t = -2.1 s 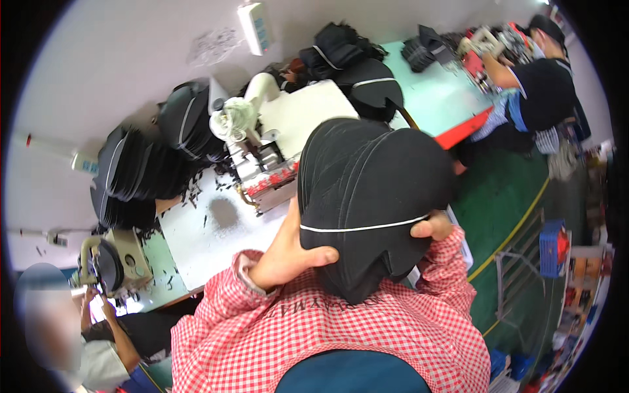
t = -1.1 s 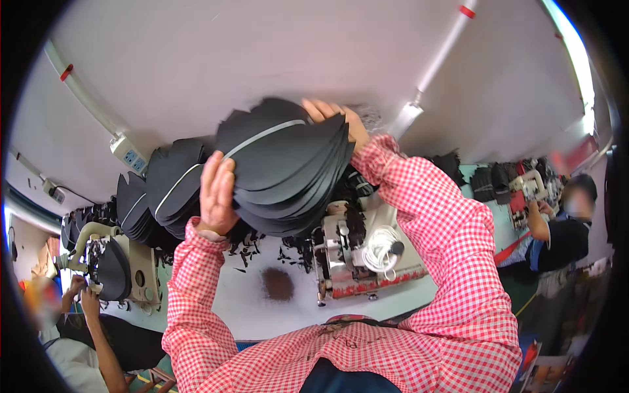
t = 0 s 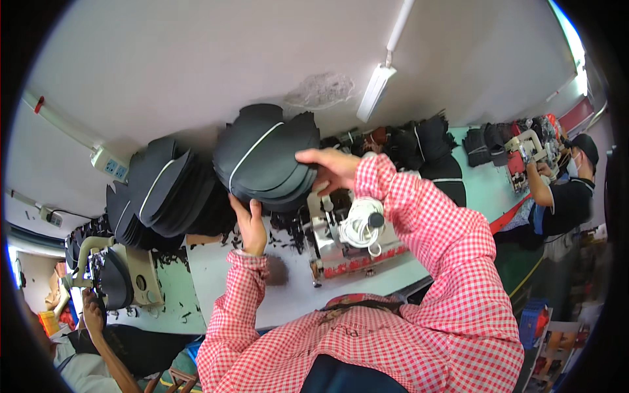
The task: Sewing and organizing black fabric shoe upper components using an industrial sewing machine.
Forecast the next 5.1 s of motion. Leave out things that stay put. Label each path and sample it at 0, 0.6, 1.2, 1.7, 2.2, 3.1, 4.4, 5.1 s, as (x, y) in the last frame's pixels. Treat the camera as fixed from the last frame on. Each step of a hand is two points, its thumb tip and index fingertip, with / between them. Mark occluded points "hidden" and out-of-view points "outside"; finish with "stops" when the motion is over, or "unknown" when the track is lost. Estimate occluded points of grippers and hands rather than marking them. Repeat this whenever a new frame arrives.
stack of black notched shoe uppers: (425, 140) (425, 140) (427, 134) (427, 144) (462, 237) (402, 304) (372, 333) (373, 314)
white tie string: hidden hidden hidden (408, 147) (444, 258) (395, 307) (331, 273) (370, 217)
left hand: (254, 194)/(228, 183) (239, 247)/(232, 235) (327, 285)/(322, 274) (360, 272)/(351, 260) (454, 229)/(429, 192) (378, 325)/(375, 284) (341, 264)/(337, 270) (358, 248)/(363, 225)
right hand: (298, 154)/(297, 171) (439, 152)/(442, 148) (416, 137)/(435, 143) (435, 159)/(431, 148) (466, 233)/(455, 208) (413, 328)/(402, 310) (401, 338)/(382, 318) (398, 323)/(384, 309)

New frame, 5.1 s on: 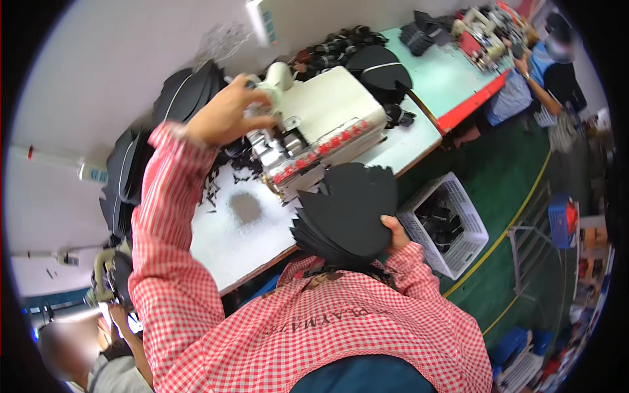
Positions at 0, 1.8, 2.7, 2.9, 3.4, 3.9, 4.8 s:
stack of black notched shoe uppers: (347, 213) (317, 216) (321, 213) (320, 213) (314, 210) (313, 208) (323, 217)
black shoe upper piece: hidden (221, 216) (218, 244) stops
black shoe upper piece: hidden hidden hidden hidden hidden (309, 206) (249, 209)
left hand: (265, 126)/(264, 107) (193, 222)/(198, 218) (334, 236)/(324, 212) (331, 236)/(322, 213) (332, 232)/(331, 217) (333, 233)/(328, 221) (295, 222)/(286, 210)
right hand: (381, 217)/(364, 210) (338, 222)/(353, 208) (340, 224)/(348, 207) (342, 225)/(348, 207) (340, 227)/(348, 207) (340, 227)/(351, 206) (338, 227)/(362, 206)

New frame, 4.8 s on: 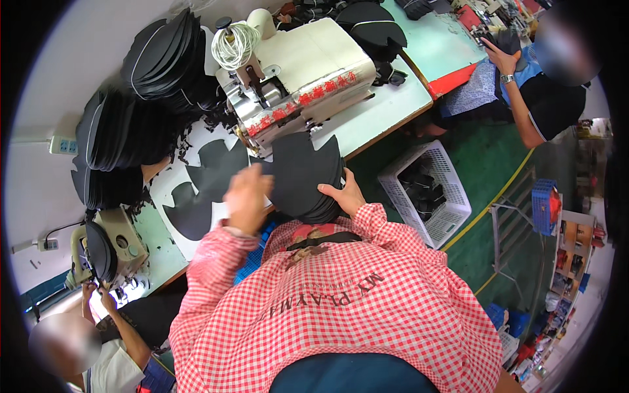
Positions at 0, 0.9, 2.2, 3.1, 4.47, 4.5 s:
black shoe upper piece: hidden hidden hidden (223, 144) (190, 210) (190, 210)
left hand: (271, 182)/(262, 170) (304, 168)/(300, 169) (311, 201)/(307, 170) (243, 175)/(239, 171) (317, 198)/(309, 179) (308, 195)/(302, 178)
right hand: (319, 189)/(345, 167) (311, 192)/(338, 166) (313, 194)/(327, 167) (319, 186)/(338, 171) stops

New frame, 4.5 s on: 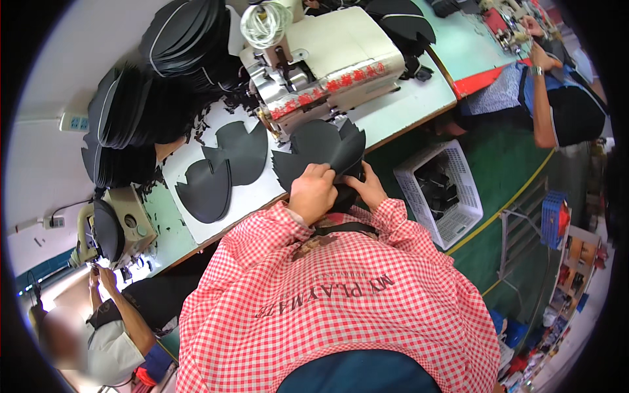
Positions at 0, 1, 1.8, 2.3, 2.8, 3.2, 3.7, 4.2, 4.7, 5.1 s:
stack of black notched shoe uppers: (318, 157) (329, 169) (330, 170) (316, 169) (321, 163) (317, 166) (317, 158) (326, 168) (315, 171) (321, 170)
black shoe upper piece: hidden (308, 153) (310, 154) (190, 179) (199, 185) (199, 185) (199, 185) (199, 185) hidden hidden
black shoe upper piece: hidden hidden hidden hidden (310, 159) (250, 134) (231, 144) stops
black shoe upper piece: hidden hidden hidden hidden hidden hidden hidden (306, 153) (197, 187) (199, 193)
left hand: (329, 184)/(325, 166) (323, 159)/(320, 154) (325, 162)/(319, 169) (169, 194)/(172, 191) (332, 187)/(321, 160) (229, 154)/(224, 152) (326, 168)/(314, 165) (318, 158)/(313, 168) (178, 204)/(180, 205) (294, 165)/(283, 148)
right hand: (345, 179)/(357, 161) (330, 186)/(356, 158) (336, 180)/(357, 156) (341, 179)/(357, 160) (340, 175)/(353, 159) (341, 175)/(353, 159) (329, 187)/(349, 156) (331, 176)/(352, 156) (336, 177)/(353, 155) (336, 181)/(355, 159)

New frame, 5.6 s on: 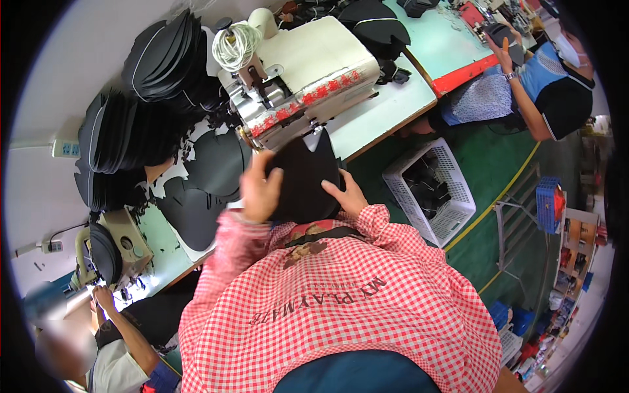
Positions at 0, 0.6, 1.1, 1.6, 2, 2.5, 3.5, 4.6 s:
stack of black notched shoe uppers: (310, 182) (299, 177) (302, 191) (300, 189) (305, 189) (299, 188) (298, 188) (305, 189)
black shoe upper piece: (298, 179) (209, 166) (209, 166) (209, 166) (209, 166) hidden hidden hidden
black shoe upper piece: hidden (286, 175) (267, 182) (177, 215) (177, 215) (177, 215) (177, 215) hidden
left hand: (269, 170)/(264, 154) (323, 183)/(305, 177) (253, 183)/(255, 189) (203, 212)/(197, 202) (281, 183)/(276, 169) (250, 176)/(244, 171) (306, 181)/(299, 185) (279, 190)/(270, 174)
right hand: (324, 187)/(339, 171) (314, 204)/(334, 164) (321, 192)/(340, 165) (323, 189)/(340, 165) (321, 191)/(338, 168) (316, 193)/(345, 166) (318, 180)/(321, 180) (317, 187)/(325, 181)

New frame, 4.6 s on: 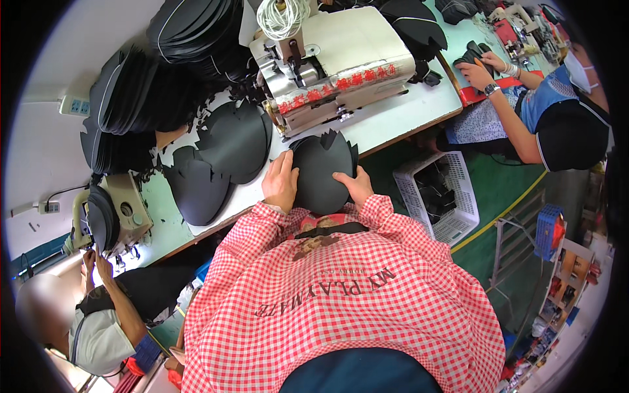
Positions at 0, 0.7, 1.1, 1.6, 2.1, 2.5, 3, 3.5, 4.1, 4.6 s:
black shoe upper piece: hidden (318, 171) (232, 136) (230, 137) (230, 137) (230, 137) (230, 137) hidden hidden hidden
black shoe upper piece: hidden hidden hidden (298, 165) (292, 165) (195, 184) stops
black shoe upper piece: hidden hidden hidden hidden hidden hidden (316, 173) (235, 149) (228, 143) (228, 143)
left hand: (296, 171)/(291, 153) (294, 166)/(297, 150) (200, 132)/(199, 119) (302, 161)/(295, 169) (307, 163)/(302, 170) (173, 190)/(169, 182) (292, 174)/(283, 158) (211, 142)/(210, 128) (309, 161)/(302, 170) (296, 167)/(295, 167)
right hand: (335, 174)/(343, 169) (338, 171)/(342, 169) (338, 171)/(343, 169) (311, 195)/(331, 159) (317, 186)/(335, 164) (338, 173)/(341, 169) (339, 176)/(342, 170) (347, 161)/(341, 168) (319, 178)/(321, 164) (323, 172)/(323, 170)

